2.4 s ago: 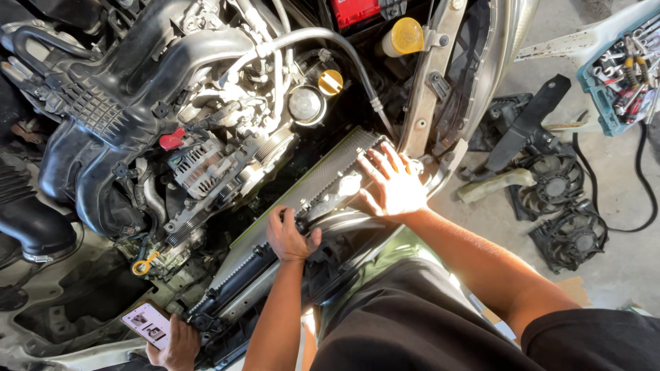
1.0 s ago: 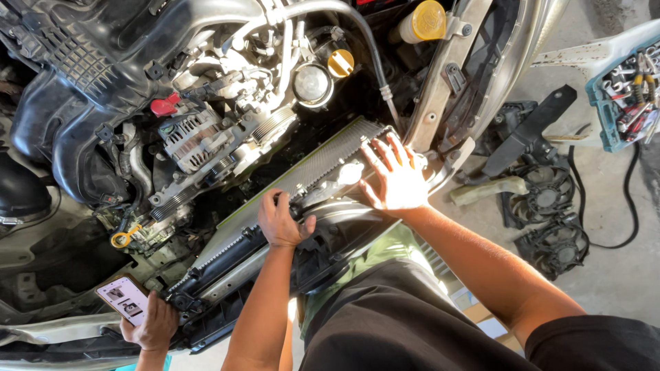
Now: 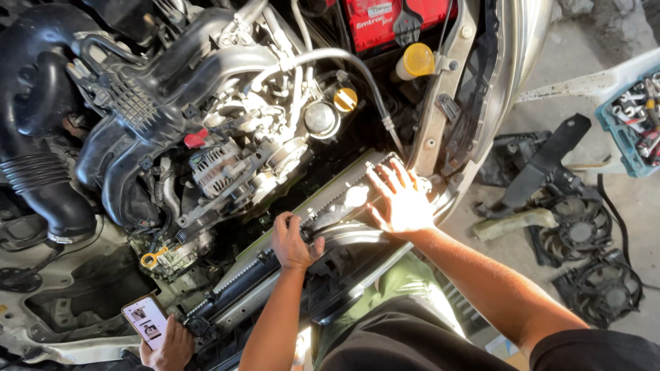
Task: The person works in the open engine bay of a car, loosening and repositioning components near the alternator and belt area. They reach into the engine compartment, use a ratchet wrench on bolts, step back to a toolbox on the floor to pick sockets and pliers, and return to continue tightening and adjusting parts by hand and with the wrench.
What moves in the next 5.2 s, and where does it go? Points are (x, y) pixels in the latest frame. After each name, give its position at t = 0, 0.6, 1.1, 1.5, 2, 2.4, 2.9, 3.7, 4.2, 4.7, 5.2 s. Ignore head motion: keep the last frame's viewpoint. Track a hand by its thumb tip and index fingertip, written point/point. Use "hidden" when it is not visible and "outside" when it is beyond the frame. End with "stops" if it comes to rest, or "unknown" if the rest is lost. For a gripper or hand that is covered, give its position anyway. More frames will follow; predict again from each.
left hand: (322, 231)/(299, 218) (316, 227)/(291, 211) (308, 230)/(286, 217) (305, 237)/(282, 221) (303, 243)/(280, 229) (302, 247)/(280, 232) (307, 250)/(285, 235) (313, 258)/(290, 243) (314, 262)/(291, 249) (318, 263)/(294, 249) (321, 258)/(297, 244)
right hand: (369, 206)/(371, 167) (361, 201)/(362, 160) (358, 207)/(360, 165) (354, 212)/(355, 171) (353, 217)/(354, 177) (352, 222)/(353, 181) (357, 225)/(358, 186) (362, 232)/(364, 194) (364, 237)/(365, 198) (367, 238)/(368, 200) (371, 235)/(372, 196)

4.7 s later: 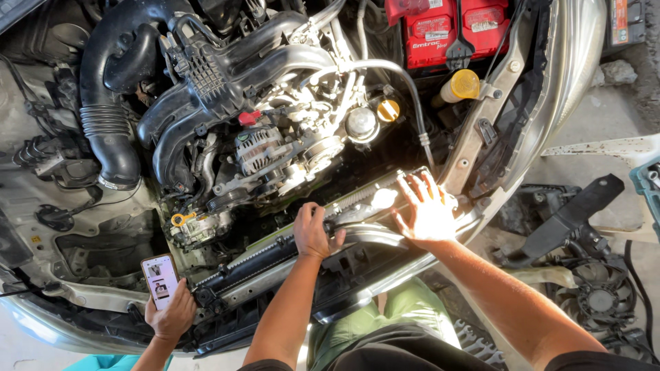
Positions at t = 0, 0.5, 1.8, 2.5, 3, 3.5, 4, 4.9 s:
left hand: (345, 225)/(324, 212) (348, 222)/(328, 209) (359, 222)/(335, 206) (369, 219)/(346, 204) (374, 217)/(351, 202) (376, 215)/(353, 201) (405, 207)/(390, 181) (456, 194)/(438, 167)
right hand: (394, 212)/(402, 176) (399, 210)/(406, 172) (408, 208)/(418, 172) (419, 205)/(430, 169) (425, 203)/(435, 167) (429, 202)/(439, 166) (436, 195)/(454, 164) (463, 185)/(477, 165)

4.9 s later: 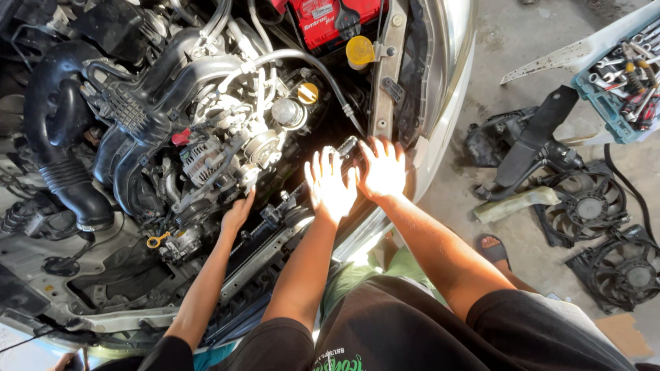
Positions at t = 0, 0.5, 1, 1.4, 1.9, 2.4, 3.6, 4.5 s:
left hand: (352, 172)/(332, 152) (352, 170)/(334, 151) (354, 171)/(337, 152) (354, 171)/(337, 152) (352, 170)/(335, 152) (341, 177)/(324, 159) (221, 193)/(228, 190) (229, 188)/(235, 184)
right hand: (355, 162)/(363, 140) (355, 161)/(364, 139) (357, 162)/(365, 141) (358, 161)/(366, 138) (354, 164)/(362, 140) (344, 172)/(349, 150) (334, 183)/(332, 169) (339, 178)/(338, 165)

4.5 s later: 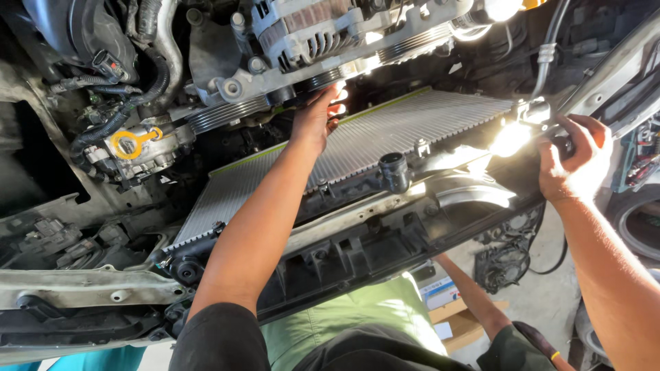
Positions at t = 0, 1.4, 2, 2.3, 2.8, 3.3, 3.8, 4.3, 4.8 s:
left hand: (339, 79)/(339, 75) (377, 60)/(378, 62) (362, 85)/(364, 91) (341, 81)/(343, 96) (289, 129)/(290, 136) (293, 102)/(293, 109) (296, 101)/(295, 110) (298, 98)/(298, 102) (357, 93)/(363, 104)
right hand: (547, 150)/(558, 130) (548, 141)/(560, 119) (556, 150)/(564, 131) (553, 156)/(561, 137) (552, 147)/(555, 132) (553, 151)/(554, 138) (554, 149)/(559, 133) (556, 150)/(561, 134) (562, 154)/(567, 139)

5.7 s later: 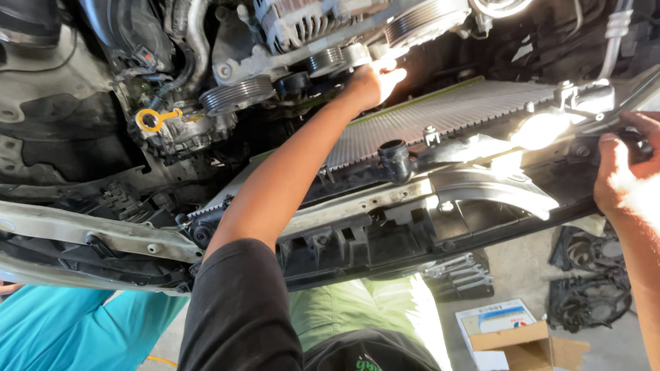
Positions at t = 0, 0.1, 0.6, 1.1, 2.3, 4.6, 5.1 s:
left hand: (413, 69)/(404, 66) (413, 78)/(406, 63) (409, 76)/(401, 60) (388, 80)/(399, 68) (439, 262)/(435, 207) unknown
right hand: (608, 140)/(619, 120) (611, 143)/(622, 123) (608, 139)/(619, 117) (617, 148)/(629, 128) outside outside unknown

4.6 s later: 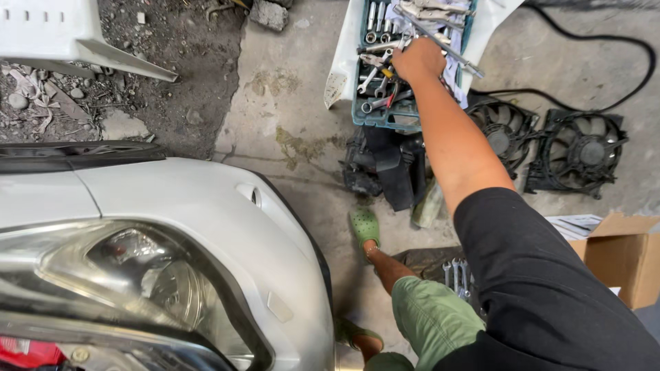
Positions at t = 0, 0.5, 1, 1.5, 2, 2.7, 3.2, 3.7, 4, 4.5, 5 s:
silver combination wrench: hidden hidden (455, 130) outside outside outside outside outside outside outside outside

